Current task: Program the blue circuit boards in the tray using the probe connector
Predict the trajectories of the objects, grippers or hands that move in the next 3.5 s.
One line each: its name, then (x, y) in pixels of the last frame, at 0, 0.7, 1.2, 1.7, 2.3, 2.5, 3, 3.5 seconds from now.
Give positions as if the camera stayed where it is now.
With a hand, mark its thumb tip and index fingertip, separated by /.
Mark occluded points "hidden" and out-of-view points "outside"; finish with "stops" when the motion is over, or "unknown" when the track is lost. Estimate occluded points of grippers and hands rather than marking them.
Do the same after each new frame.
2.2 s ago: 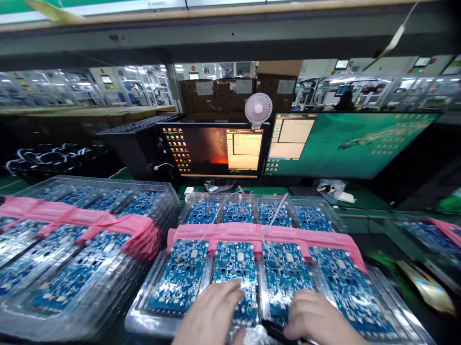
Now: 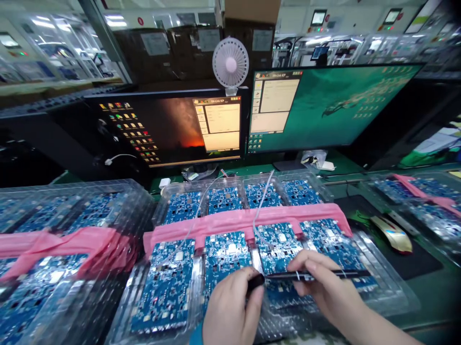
black marker pen: (317, 275) (311, 322) hidden hidden hidden hidden hidden hidden
black marker cap: (256, 281) (268, 318) hidden hidden hidden hidden hidden hidden
white probe connector cable: (261, 200) (261, 200) (259, 202) (262, 188) (257, 188) (257, 190) (256, 186) (256, 186)
right hand: (303, 262)/(291, 275) (282, 303)/(263, 275) (273, 244)/(274, 250) (277, 199)/(279, 204) (257, 193)/(263, 198) (258, 193)/(262, 199) (256, 191)/(260, 196) (256, 191)/(259, 196)

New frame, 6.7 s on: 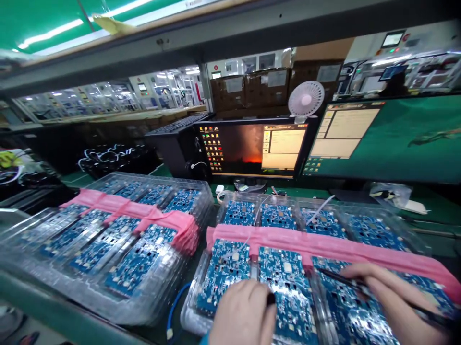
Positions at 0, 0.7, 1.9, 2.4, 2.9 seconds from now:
black marker pen: (375, 292) (256, 257) (307, 341) (256, 315) (245, 316)
black marker cap: (271, 299) (244, 302) (251, 341) (236, 278) (236, 286)
left hand: (270, 304)/(271, 297) (238, 308)/(244, 306) unknown
right hand: (362, 282)/(343, 280) (244, 254)/(241, 258) (275, 318)/(252, 302) (243, 311)/(238, 296) (238, 325)/(243, 303)

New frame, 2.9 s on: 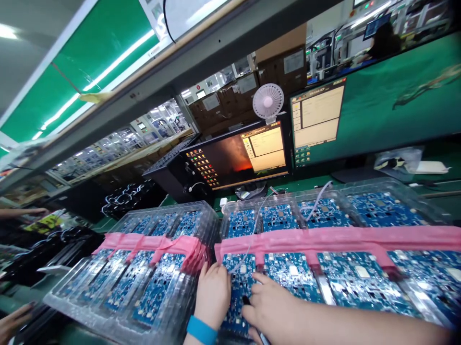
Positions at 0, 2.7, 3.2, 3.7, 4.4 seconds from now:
black marker pen: (259, 332) hidden hidden (378, 305) (366, 204)
black marker cap: (246, 302) hidden hidden hidden (327, 257)
left hand: (227, 274)/(230, 277) (374, 318)/(364, 306) (368, 311)/(362, 303) (364, 311)/(344, 286) (329, 266)/(332, 261)

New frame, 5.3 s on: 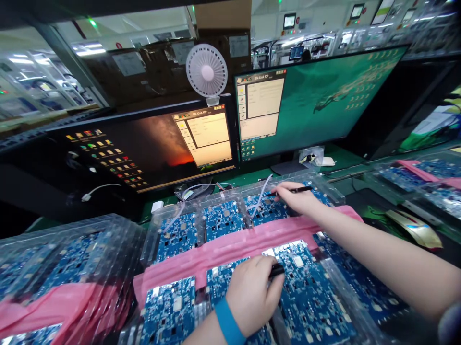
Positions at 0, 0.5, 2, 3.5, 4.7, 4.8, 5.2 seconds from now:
black marker pen: (294, 191) (313, 226) (283, 236) (280, 236) (282, 238) (282, 238) (305, 265)
black marker cap: (277, 269) (259, 254) (268, 253) (265, 252) (265, 255) (265, 255) (271, 269)
white probe connector cable: (260, 196) (260, 196) (257, 198) (286, 207) (277, 211) stops
gold computer mouse: (416, 228) (416, 228) (416, 228) (416, 228) (397, 218) (402, 220) (433, 232)
left hand: (280, 277)/(280, 270) (265, 257)/(264, 252) (270, 256)/(266, 243) (269, 255)/(265, 238) (268, 260)/(264, 241) (267, 260)/(265, 242) (266, 277)/(274, 266)
right hand: (278, 189)/(273, 194) (289, 224)/(285, 235) (257, 205)/(261, 209) (296, 197)/(299, 199) (384, 222)/(382, 217) unknown

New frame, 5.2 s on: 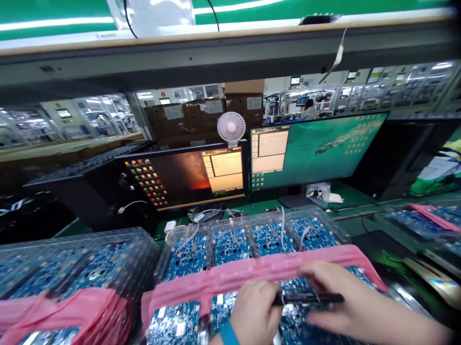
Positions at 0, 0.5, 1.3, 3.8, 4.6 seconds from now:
black marker pen: (311, 299) (302, 328) (215, 242) (204, 287) (204, 305)
black marker cap: (278, 299) (248, 291) (211, 281) (196, 268) (197, 275)
left hand: (273, 309)/(281, 298) (304, 341)/(284, 329) (209, 287)/(208, 291) unknown
right hand: (315, 304)/(301, 274) (296, 335)/(290, 338) (202, 244)/(202, 249) (196, 306)/(194, 287) (199, 315)/(196, 289)

